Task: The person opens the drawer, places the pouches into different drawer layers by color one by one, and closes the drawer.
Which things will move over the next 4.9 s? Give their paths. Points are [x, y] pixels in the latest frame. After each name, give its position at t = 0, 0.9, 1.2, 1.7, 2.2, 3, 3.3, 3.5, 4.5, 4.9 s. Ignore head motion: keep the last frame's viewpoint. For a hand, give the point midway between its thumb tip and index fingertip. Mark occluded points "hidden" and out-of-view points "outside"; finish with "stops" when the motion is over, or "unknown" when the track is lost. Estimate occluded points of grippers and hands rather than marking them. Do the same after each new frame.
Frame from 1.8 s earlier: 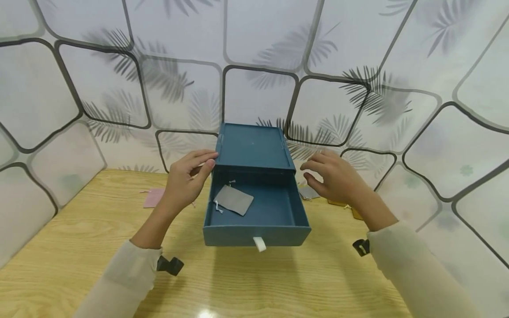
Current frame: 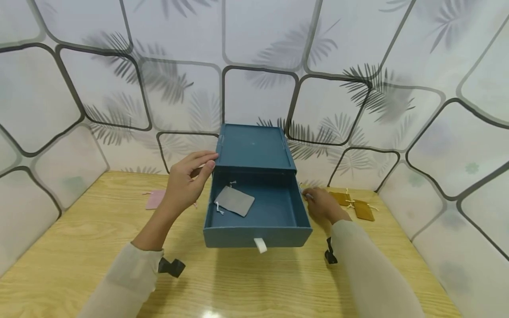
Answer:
grey drawstring pouch: hidden hidden hidden hidden hidden [311, 186] [312, 186] [313, 186] [322, 190] [322, 190]
right hand: [304, 197] [304, 198] [304, 199] [308, 199] [310, 195] [316, 192] [318, 192] [319, 192] [329, 195] [330, 195]

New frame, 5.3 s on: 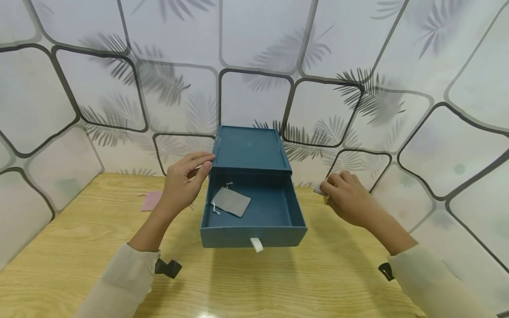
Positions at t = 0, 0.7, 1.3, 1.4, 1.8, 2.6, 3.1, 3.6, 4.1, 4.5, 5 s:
grey drawstring pouch: [318, 188] [320, 183] [318, 180] [317, 179] [313, 177] [292, 175] [276, 175] [260, 185] [253, 191] [250, 197] [251, 202]
right hand: [325, 195] [324, 193] [323, 188] [322, 188] [319, 187] [300, 186] [285, 187] [272, 193] [265, 197] [261, 200] [260, 204]

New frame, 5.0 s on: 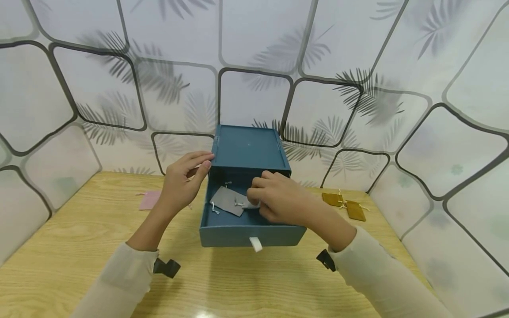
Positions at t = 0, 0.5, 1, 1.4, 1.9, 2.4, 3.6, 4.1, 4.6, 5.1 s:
right hand: [259, 203] [260, 206] [258, 205] [260, 199] [274, 188] [290, 186] [314, 215] [313, 239] [306, 255] [292, 260]

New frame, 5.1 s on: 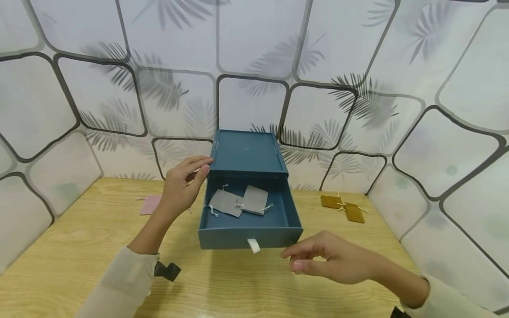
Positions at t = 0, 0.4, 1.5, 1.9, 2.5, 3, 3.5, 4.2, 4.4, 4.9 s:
right hand: [290, 260] [276, 266] [254, 262] [248, 257] [249, 250] [248, 248] [245, 244] [244, 242] [244, 240] [243, 235]

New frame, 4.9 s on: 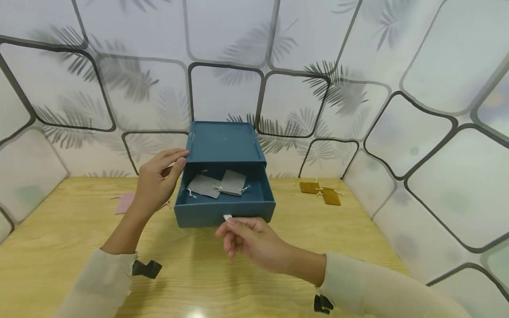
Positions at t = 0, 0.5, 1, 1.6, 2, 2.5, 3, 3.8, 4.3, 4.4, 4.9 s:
blue drawer with white pull tab: [225, 198] [225, 196] [225, 195] [225, 193] [226, 192] [226, 191] [226, 190] [226, 187] stops
right hand: [223, 227] [223, 221] [223, 221] [224, 219] [225, 217] [225, 215] [225, 212] [226, 207] [225, 205] stops

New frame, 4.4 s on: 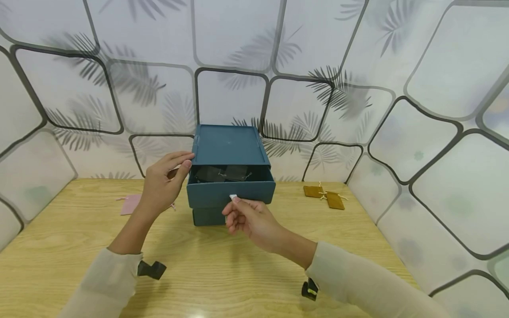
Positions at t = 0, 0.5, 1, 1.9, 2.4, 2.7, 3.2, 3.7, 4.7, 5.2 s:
blue drawer with white pull tab: [231, 187] [231, 187] [231, 185] [231, 182] [230, 181] [230, 180] [230, 179] stops
right hand: [229, 206] [229, 203] [228, 200] [227, 195] [226, 192] [226, 190] [226, 188] stops

